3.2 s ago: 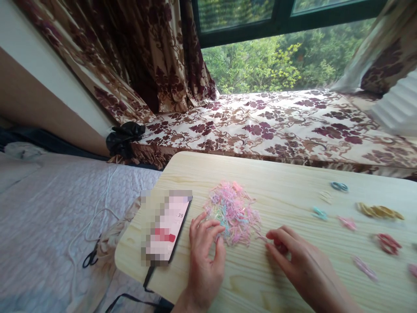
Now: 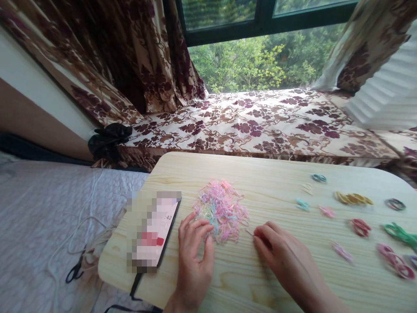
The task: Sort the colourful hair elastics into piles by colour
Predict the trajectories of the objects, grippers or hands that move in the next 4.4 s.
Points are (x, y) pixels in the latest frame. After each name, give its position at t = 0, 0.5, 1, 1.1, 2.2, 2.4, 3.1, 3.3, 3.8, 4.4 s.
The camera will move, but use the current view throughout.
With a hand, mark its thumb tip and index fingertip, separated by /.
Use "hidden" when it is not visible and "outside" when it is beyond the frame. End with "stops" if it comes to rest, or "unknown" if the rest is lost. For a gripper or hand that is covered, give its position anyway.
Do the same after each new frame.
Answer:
small lilac hair elastic: (250, 233) (270, 243) (356, 262) (357, 263) hidden hidden hidden hidden hidden hidden
right hand: (257, 233)/(257, 243) (273, 243)/(273, 253) (363, 267)/(362, 274) (365, 265)/(363, 272) unknown

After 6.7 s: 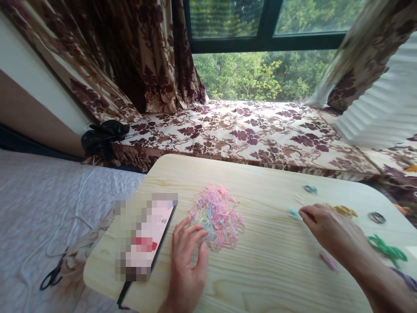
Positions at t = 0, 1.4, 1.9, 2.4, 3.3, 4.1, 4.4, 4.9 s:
small pastel hair elastic: hidden (233, 230) (237, 229) (262, 224) (306, 218) hidden hidden hidden
right hand: (300, 210)/(300, 219) (233, 231)/(235, 233) (238, 226)/(238, 236) (264, 223)/(263, 231) (309, 216)/(307, 222) (237, 227)/(234, 226) (229, 221)/(227, 221) (227, 218)/(228, 224)

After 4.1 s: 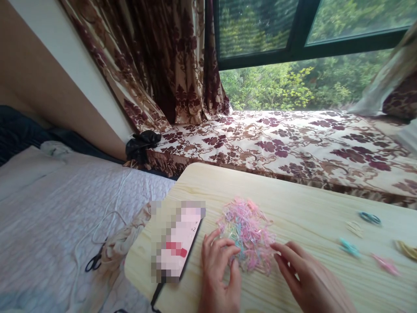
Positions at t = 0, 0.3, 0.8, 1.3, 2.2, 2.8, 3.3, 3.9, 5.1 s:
small turquoise hair elastic: hidden hidden (259, 241) (263, 243) (271, 248) (296, 254) (368, 252) (354, 248) hidden
left hand: (228, 259)/(240, 253) (228, 259)/(240, 252) (228, 259)/(240, 253) (229, 259)/(241, 253) (228, 260)/(240, 254) (229, 259)/(239, 253) (229, 260)/(239, 253) (230, 260)/(239, 254) (226, 256)/(231, 240)
right hand: (273, 252)/(267, 249) (262, 242)/(258, 241) (260, 239)/(260, 245) (264, 244)/(265, 250) (275, 248)/(269, 255) (297, 257)/(293, 254) (377, 256)/(367, 254) (362, 250)/(355, 248) (279, 276)/(275, 273)

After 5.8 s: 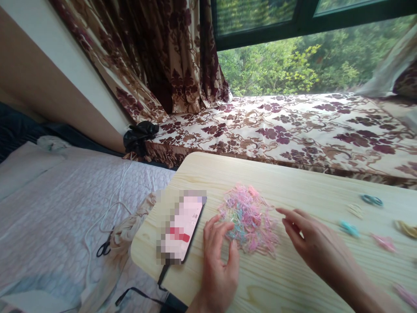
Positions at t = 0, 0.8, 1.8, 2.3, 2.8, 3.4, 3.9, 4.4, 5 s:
small lilac hair elastic: (271, 208) (271, 208) (402, 295) outside (413, 303) hidden hidden hidden hidden
left hand: (229, 241)/(233, 227) (230, 241)/(236, 228) (232, 241)/(238, 230) (233, 242)/(239, 232) (234, 242)/(240, 234) (232, 242)/(238, 231) stops
right hand: (282, 219)/(272, 211) (275, 206)/(273, 213) (407, 303)/(401, 296) outside outside (295, 243)/(285, 239) (277, 207)/(273, 212) (275, 206)/(273, 213) (257, 192)/(260, 187)

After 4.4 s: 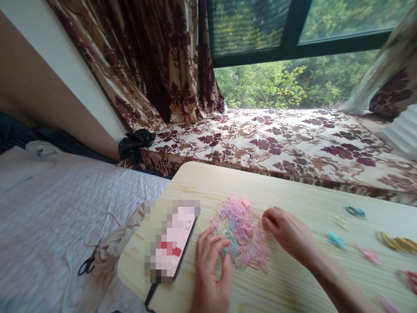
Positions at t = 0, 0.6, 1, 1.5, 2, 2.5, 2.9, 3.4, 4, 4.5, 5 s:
small pink hair elastic: hidden hidden hidden hidden hidden (254, 203) (252, 203) (256, 203) (259, 205) (275, 214) (273, 213)
right hand: (266, 217)/(265, 224) (250, 202)/(252, 197) (263, 206)/(260, 213) (264, 221)/(266, 233) (266, 226)/(264, 235) (262, 204)/(256, 205) (251, 205)/(256, 205) (254, 205)/(259, 204) (263, 202)/(264, 211) (283, 216)/(282, 221) (279, 214)/(280, 225)

